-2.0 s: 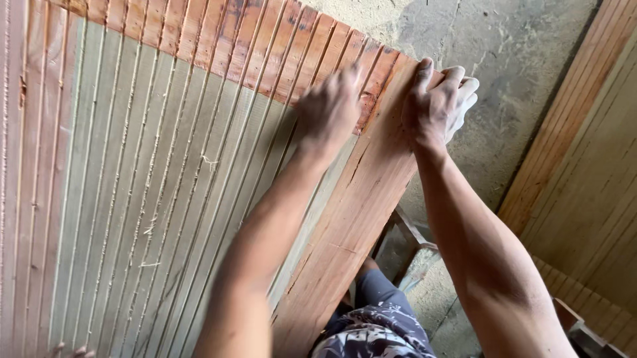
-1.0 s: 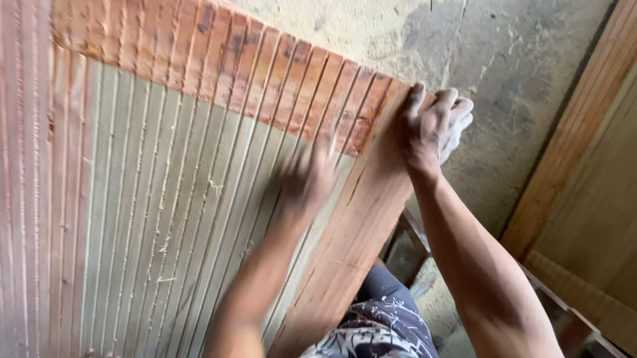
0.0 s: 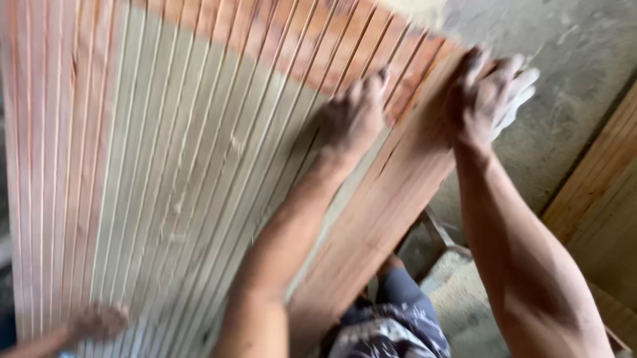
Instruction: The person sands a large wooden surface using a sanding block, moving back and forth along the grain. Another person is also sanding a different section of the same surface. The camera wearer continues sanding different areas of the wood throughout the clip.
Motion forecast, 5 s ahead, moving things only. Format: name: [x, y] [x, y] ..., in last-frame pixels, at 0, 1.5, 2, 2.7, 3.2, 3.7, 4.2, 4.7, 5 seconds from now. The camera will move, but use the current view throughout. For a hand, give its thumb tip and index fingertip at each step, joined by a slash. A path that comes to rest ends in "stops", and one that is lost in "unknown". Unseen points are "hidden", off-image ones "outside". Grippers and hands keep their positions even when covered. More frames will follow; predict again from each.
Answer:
small folded sandpaper block: [385, 73] hidden [386, 241] [364, 242] [349, 219] [375, 198] [409, 200] [444, 202] [403, 195]
right hand: [484, 48]/[498, 72] [480, 45]/[498, 67] [480, 46]/[497, 66] [415, 216]/[407, 192] [356, 237]/[359, 232] [392, 218]/[390, 211] [588, 187]/[565, 183] [458, 194]/[454, 190] [414, 197]/[420, 192]

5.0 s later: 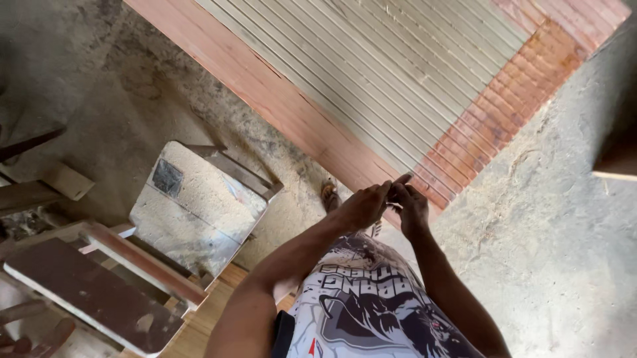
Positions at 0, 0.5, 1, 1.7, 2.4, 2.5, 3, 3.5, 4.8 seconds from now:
small folded sandpaper block: [403, 179] [387, 172] [454, 175] [442, 177] [434, 171] [436, 173] [451, 167] [423, 152] [367, 110]
left hand: [385, 202]/[386, 187] [376, 212]/[369, 178] [353, 167]/[321, 169] [344, 159]/[330, 175] [343, 159]/[332, 174] [343, 160]/[330, 175] stops
right hand: [399, 184]/[392, 188] [384, 180]/[379, 183] [450, 179]/[457, 187] [443, 180]/[444, 179] [436, 177]/[446, 182] [440, 177]/[451, 183] [455, 169]/[469, 178] [419, 150]/[426, 154] [379, 115]/[377, 114]

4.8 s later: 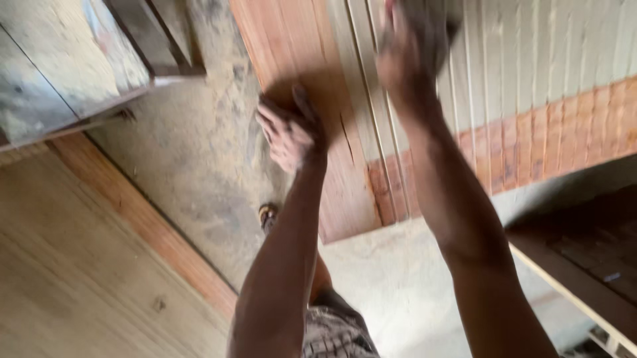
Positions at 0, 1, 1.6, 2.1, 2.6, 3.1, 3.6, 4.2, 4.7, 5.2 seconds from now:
small folded sandpaper block: [389, 8] [414, 120] outside outside outside outside outside outside hidden hidden
left hand: [295, 75]/[258, 88] [292, 70]/[256, 85] outside outside outside outside outside outside unknown
right hand: [401, 32]/[398, 29] [409, 118]/[414, 129] outside outside outside outside outside outside unknown

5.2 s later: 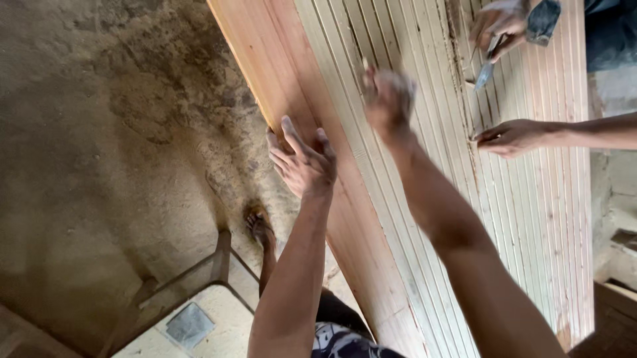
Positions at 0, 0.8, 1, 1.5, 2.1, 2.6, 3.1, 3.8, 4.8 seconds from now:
small folded sandpaper block: [367, 69] outside [383, 130] outside outside outside outside outside outside
left hand: [319, 128]/[280, 114] [313, 133]/[276, 111] [304, 130]/[267, 103] outside outside outside outside outside outside
right hand: [371, 78]/[376, 91] outside [382, 118]/[381, 119] outside outside outside outside outside outside

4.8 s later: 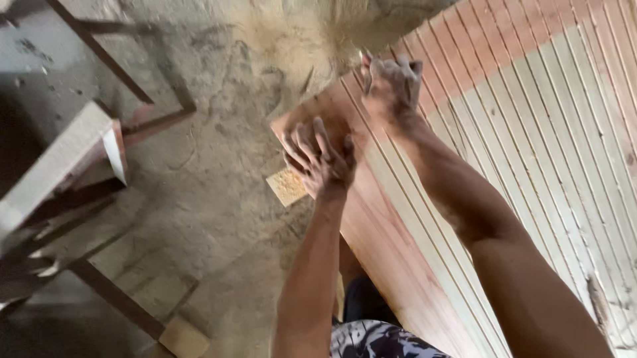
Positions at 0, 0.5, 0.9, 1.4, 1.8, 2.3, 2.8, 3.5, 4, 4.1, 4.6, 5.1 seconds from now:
small folded sandpaper block: [364, 60] [405, 146] [409, 162] [359, 57] [425, 182] [437, 216] [380, 102] [370, 91] [381, 95] [385, 108] [450, 231] [514, 334]
left hand: [348, 142]/[313, 123] [351, 147]/[316, 127] [348, 150]/[315, 132] [347, 146]/[314, 128] [346, 143]/[313, 125] [351, 151]/[317, 133] [351, 151]/[317, 133] [347, 150]/[314, 132] [354, 138]/[319, 119] [354, 142]/[319, 124] [376, 199]/[345, 179] [382, 207]/[353, 188]
right hand: [370, 81]/[372, 87] [410, 159]/[408, 152] [417, 170]/[409, 162] [370, 83]/[374, 90] [422, 178]/[420, 179] [435, 219]/[436, 222] [391, 116]/[388, 112] [384, 123]/[385, 124] [392, 121]/[397, 127] [395, 129]/[401, 135] [483, 276]/[481, 267] [512, 328]/[514, 336]

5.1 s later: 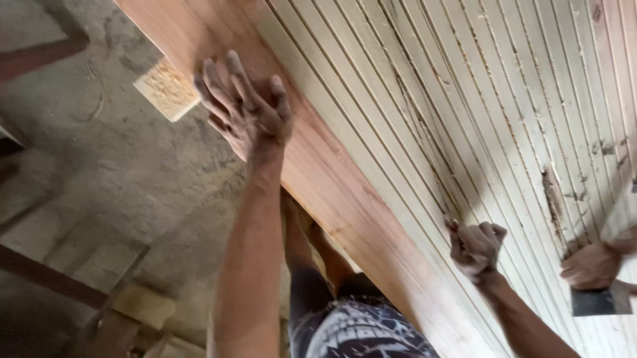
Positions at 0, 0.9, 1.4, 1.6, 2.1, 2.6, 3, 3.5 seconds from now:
small folded sandpaper block: [451, 224] [411, 158] [459, 194] [372, 233] [280, 208] [213, 117] outside [354, 19]
left hand: [278, 69]/[234, 45] [268, 78]/[219, 54] [271, 71]/[233, 42] [270, 70]/[227, 43] [267, 193]/[261, 171] [210, 116]/[213, 120] outside [351, 3]/outside
right hand: [450, 218]/[451, 227] [422, 164]/[420, 167] [453, 206]/[450, 215] [369, 241]/[360, 252] [268, 212]/[276, 220] [241, 177]/[248, 170] [388, 242]/[395, 251] [339, 249]/[337, 275]

